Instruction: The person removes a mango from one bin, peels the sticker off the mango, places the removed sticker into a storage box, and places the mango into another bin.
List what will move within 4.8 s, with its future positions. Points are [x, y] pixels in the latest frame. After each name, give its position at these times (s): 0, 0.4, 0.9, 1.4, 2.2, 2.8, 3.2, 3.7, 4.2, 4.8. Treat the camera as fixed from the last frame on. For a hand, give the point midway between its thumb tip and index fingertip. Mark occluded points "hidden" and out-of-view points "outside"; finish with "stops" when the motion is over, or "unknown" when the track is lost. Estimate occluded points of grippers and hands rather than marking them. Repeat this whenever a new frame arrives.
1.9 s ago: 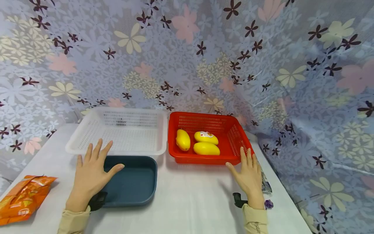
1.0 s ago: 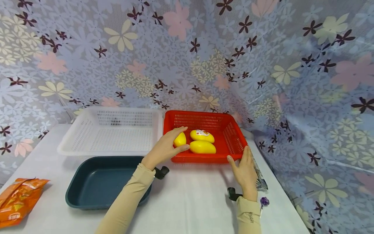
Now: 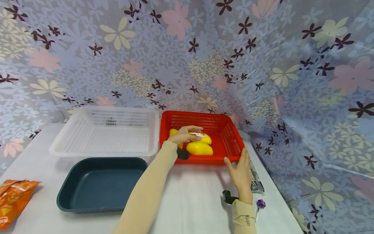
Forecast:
yellow mango: [199, 149] [199, 149] [199, 149] [204, 150] [203, 143] [201, 138] [197, 152] [181, 181] [174, 191] [172, 187]
left hand: [207, 133] [206, 135] [210, 142] [210, 147] [210, 139] [205, 133] [197, 146] [185, 176] [181, 188] [181, 188]

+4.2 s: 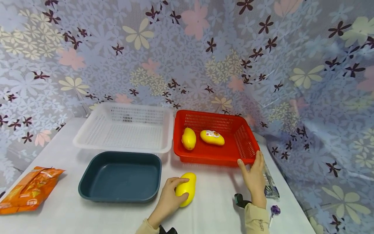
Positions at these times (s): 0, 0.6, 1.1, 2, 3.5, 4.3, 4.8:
yellow mango: [186, 189] [185, 185] [183, 181] [190, 184] [190, 186] [189, 186] [186, 186]
white printed fruit sticker: hidden hidden hidden [195, 182] [193, 187] [192, 182] [150, 165]
left hand: [193, 187] [193, 187] [187, 183] [187, 186] [197, 174] [197, 168] [154, 155]
right hand: [253, 154] [252, 157] [210, 169] [193, 182] [190, 183] stops

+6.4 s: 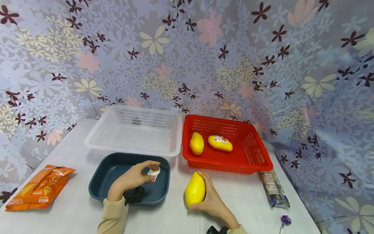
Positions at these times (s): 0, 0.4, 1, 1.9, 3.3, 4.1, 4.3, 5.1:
yellow mango: [195, 190] [195, 191] [195, 191] [176, 150] [138, 132] [131, 142] [133, 140] [133, 140]
left hand: [161, 169] [117, 141] [104, 140] unknown
right hand: [197, 186] [198, 187] [198, 188] [180, 147] [141, 127] [139, 131] [139, 126] [158, 132]

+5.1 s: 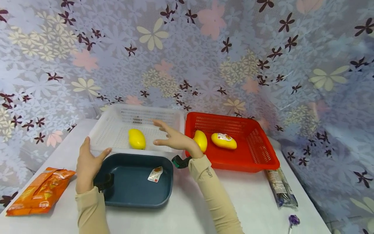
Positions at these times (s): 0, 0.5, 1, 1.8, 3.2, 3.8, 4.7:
yellow mango: [200, 141] [200, 141] [200, 141] [200, 141] [200, 141] [204, 141] [211, 138]
left hand: [104, 143] [104, 144] [114, 142] [196, 123] [217, 134] [214, 142] [222, 135]
right hand: [159, 131] [212, 151] [260, 153] [274, 156] [270, 159] stops

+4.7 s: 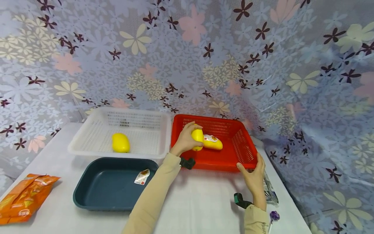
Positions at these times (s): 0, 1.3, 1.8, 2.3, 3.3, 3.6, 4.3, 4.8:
yellow mango: [197, 139] [187, 189] [189, 195] [183, 193] stops
left hand: [207, 136] [198, 189] [199, 193] [192, 189] [180, 187] [182, 184] [187, 190] [190, 198]
right hand: [252, 158] [252, 157] [249, 152] [224, 162] [189, 185] [187, 188] stops

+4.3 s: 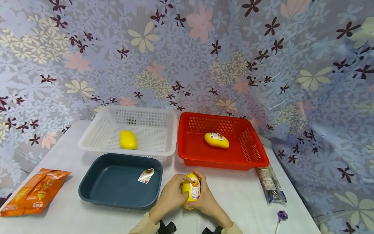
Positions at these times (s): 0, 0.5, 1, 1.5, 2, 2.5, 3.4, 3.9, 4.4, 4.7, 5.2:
white printed fruit sticker: [195, 189] [195, 188] [193, 184] [170, 165] [144, 171] [130, 176] [125, 178] [120, 178] stops
left hand: [193, 187] [197, 196] [198, 190] [173, 164] [147, 161] [136, 170] [134, 168] [124, 161] [92, 142] [94, 139] [97, 141]

